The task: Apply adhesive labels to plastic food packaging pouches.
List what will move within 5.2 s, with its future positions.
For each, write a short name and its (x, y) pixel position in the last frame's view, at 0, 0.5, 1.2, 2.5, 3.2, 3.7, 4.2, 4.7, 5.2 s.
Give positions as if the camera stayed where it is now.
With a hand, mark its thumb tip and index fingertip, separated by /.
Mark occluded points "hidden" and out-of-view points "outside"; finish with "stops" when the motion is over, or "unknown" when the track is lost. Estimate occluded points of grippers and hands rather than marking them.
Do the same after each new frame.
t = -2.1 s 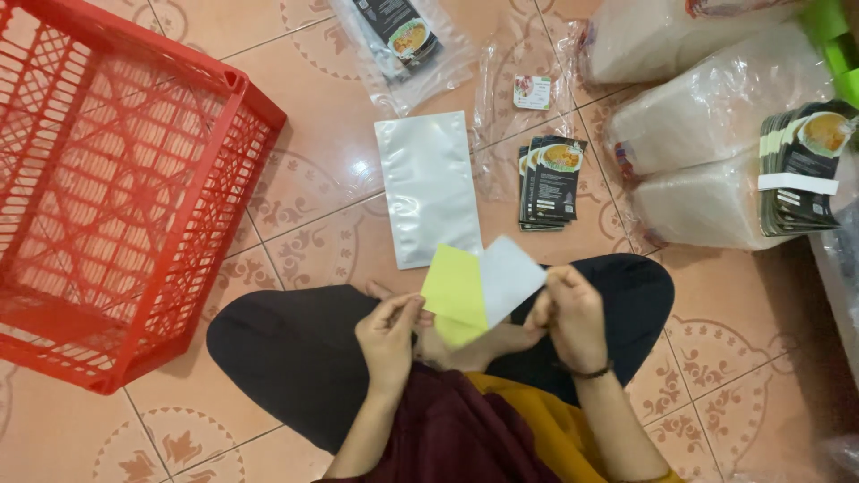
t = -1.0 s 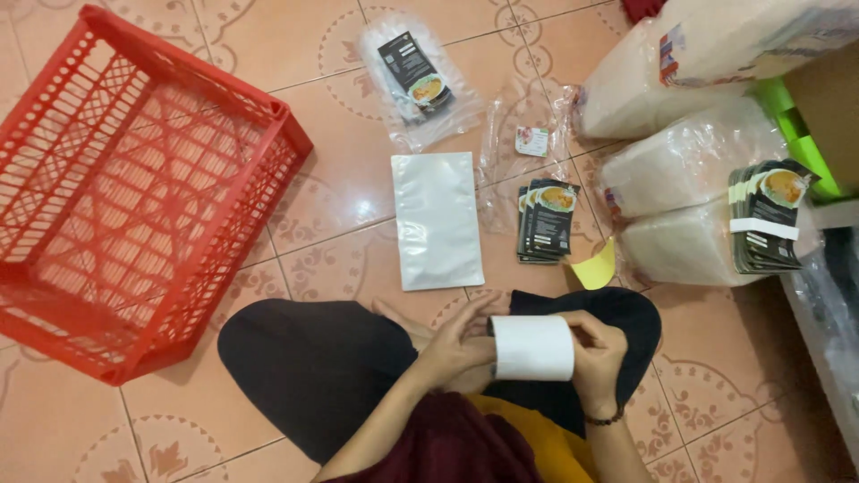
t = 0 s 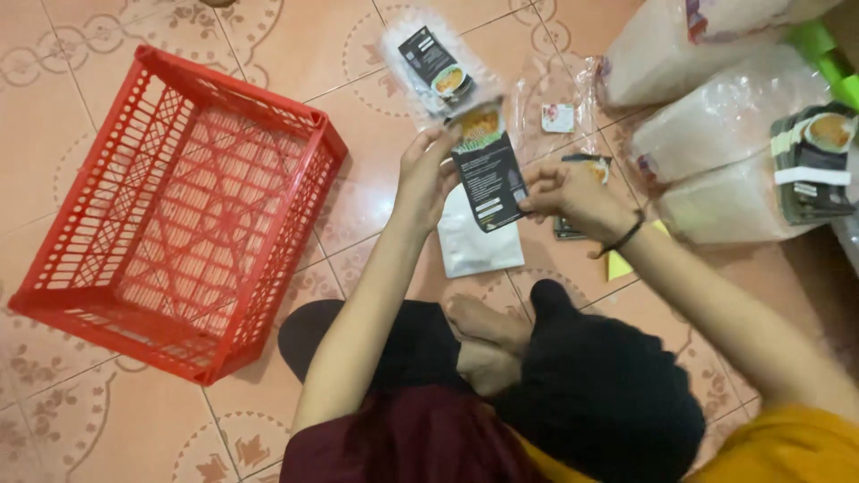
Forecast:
black food label sticker: (486, 164) (474, 235) (466, 222) (469, 220) (464, 218) (455, 227) (385, 219) (429, 236) (430, 230)
clear plastic pouch: (478, 231) (478, 231) (478, 231) (478, 231) (478, 231) (457, 225) (384, 223) (434, 249) (428, 228)
left hand: (455, 132)/(457, 125) (461, 243)/(448, 217) (454, 255)/(456, 212) (460, 264)/(461, 210) (450, 233)/(435, 202) (429, 247)/(420, 248) (356, 240)/(357, 242) (401, 253)/(398, 240) (416, 249)/(412, 250)
right hand: (526, 204)/(518, 193) (492, 255)/(492, 245) (482, 254)/(489, 245) (480, 256)/(473, 202) (494, 220)/(501, 193) (524, 208)/(531, 192) (507, 220)/(509, 216) (473, 205)/(450, 212) (484, 206)/(487, 206)

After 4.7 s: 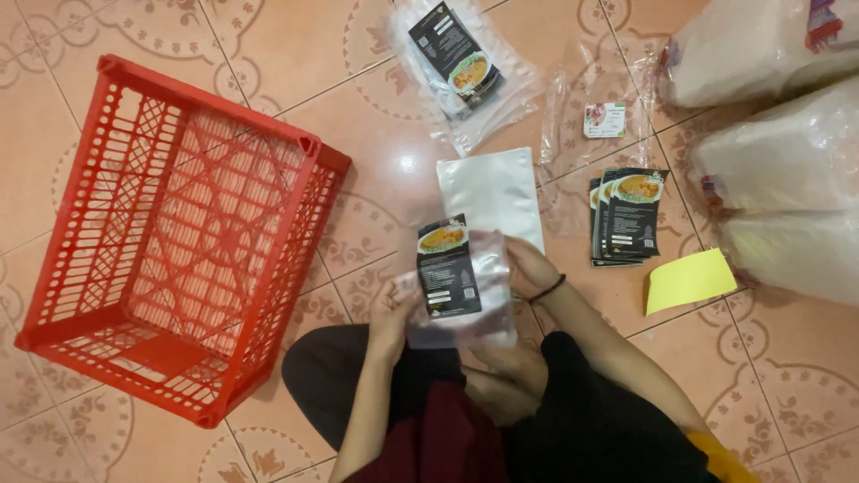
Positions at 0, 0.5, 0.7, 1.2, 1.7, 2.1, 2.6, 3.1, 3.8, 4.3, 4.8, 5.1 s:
black food label sticker: (447, 267) (450, 247) (429, 247) (433, 248) (436, 251) (438, 247) (370, 250) (375, 244) stops
clear plastic pouch: (454, 275) (447, 240) (423, 241) (429, 243) (433, 245) (434, 242) (371, 245) stops
black food label sticker: (634, 212) (634, 212) (634, 212) (634, 212) (634, 212) (634, 212) (634, 212) (634, 212) (634, 212) (638, 211) (518, 320) (487, 300)
yellow backing paper: hidden hidden hidden hidden hidden hidden hidden hidden hidden hidden (515, 325) (485, 303)
left hand: (415, 290)/(412, 274) (433, 271)/(429, 272) (416, 269)/(414, 267) (421, 269)/(419, 268) (435, 278)/(398, 247) (440, 283)/(419, 244) (378, 288)/(353, 247) (470, 266)/(445, 236) (478, 279)/(465, 241) (476, 280)/(465, 241) (527, 319)/(520, 297) (504, 308)/(493, 289)
right hand: (498, 231)/(471, 237) (512, 220)/(515, 219) (527, 219)/(535, 194) (486, 297)/(473, 278) (477, 284)/(457, 258) (475, 282)/(469, 267) (534, 262)/(534, 240) (532, 264)/(543, 247) (630, 258)/(631, 252) (655, 251)/(653, 241) (538, 291)/(532, 274) (513, 292)/(512, 282)

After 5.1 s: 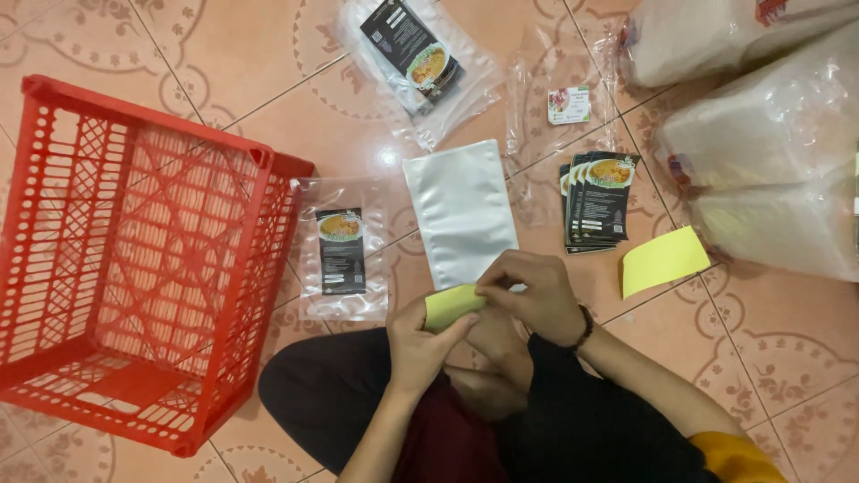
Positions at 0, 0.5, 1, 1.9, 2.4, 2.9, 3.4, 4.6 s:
black food label sticker: (454, 306) (455, 318) (455, 320) (456, 322) (457, 324) (461, 328) (460, 335) (461, 336)
yellow backing paper: (454, 307) (456, 317) (456, 320) (458, 321) (459, 322) (464, 325) (462, 332) (463, 332)
left hand: (472, 312)/(460, 293) (463, 306)/(457, 295) (467, 310)/(462, 298) (470, 312)/(467, 298) (471, 314)/(466, 300) (476, 316)/(471, 300) (474, 323)/(471, 311) (475, 324)/(471, 311)
right hand: (483, 293)/(481, 283) (492, 300)/(483, 295) (495, 297)/(487, 293) (496, 298)/(487, 297) (496, 305)/(490, 299) (493, 307)/(493, 300) (503, 313)/(500, 311) (501, 316)/(499, 320)

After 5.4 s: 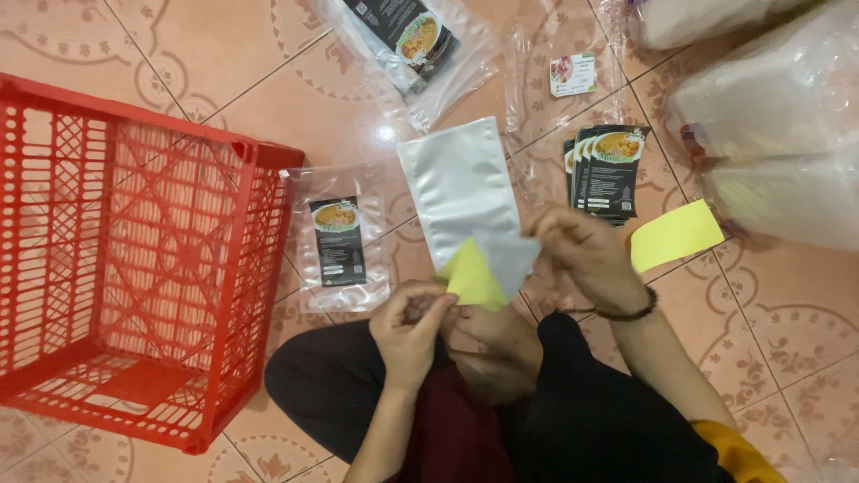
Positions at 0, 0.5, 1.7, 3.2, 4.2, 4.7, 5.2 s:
black food label sticker: (507, 259) hidden (471, 250) (458, 224) (458, 216) stops
yellow backing paper: (471, 278) (589, 287) (588, 278) stops
left hand: (451, 297)/(444, 291) (571, 276)/(569, 263) (444, 254)/(431, 234) (453, 262)/(448, 231) (446, 263)/(451, 232) (456, 263)/(449, 218) (452, 271)/(431, 181)
right hand: (548, 235)/(544, 241) (776, 237)/(778, 224) (500, 245)/(491, 238) (485, 253)/(495, 247) (481, 252)/(501, 228) (473, 226)/(461, 200) (486, 256)/(462, 175)

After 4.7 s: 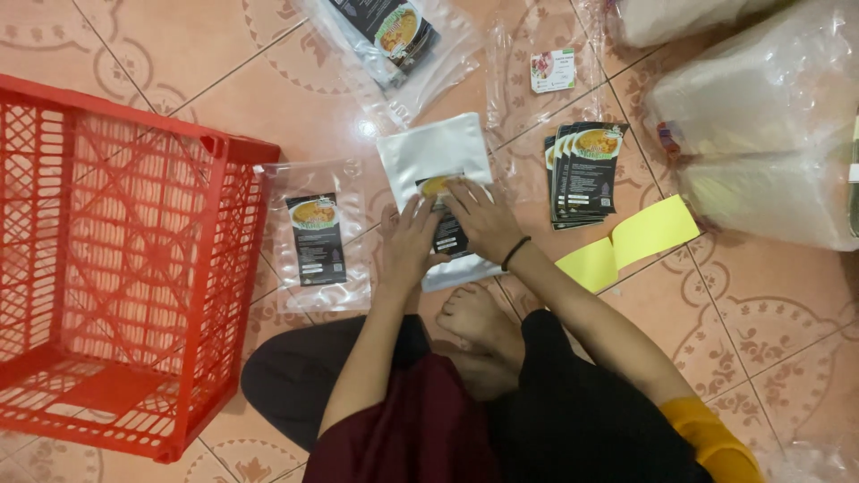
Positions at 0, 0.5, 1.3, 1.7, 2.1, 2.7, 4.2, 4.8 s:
black food label sticker: (447, 215) (446, 210) (320, 235) (309, 239) (309, 246) stops
clear plastic pouch: (443, 200) (443, 200) (319, 233) (310, 234) (311, 244) stops
black food label with yellow backing: (592, 168) (592, 168) (593, 164) (583, 176) (504, 224) (481, 297) (461, 262) (471, 268)
left hand: (445, 259)/(438, 213) (441, 267)/(419, 176) (299, 264)/(287, 262) (362, 260)/(319, 238) (463, 292)/(438, 243) (481, 275)/(475, 263) (463, 310)/(459, 304) (475, 319)/(472, 307)
right hand: (462, 221)/(450, 195) (475, 252)/(451, 170) (592, 215)/(594, 185) (594, 217)/(592, 210) (539, 258)/(532, 248) (504, 266)/(501, 259) (477, 302)/(471, 294) (480, 300)/(487, 297)

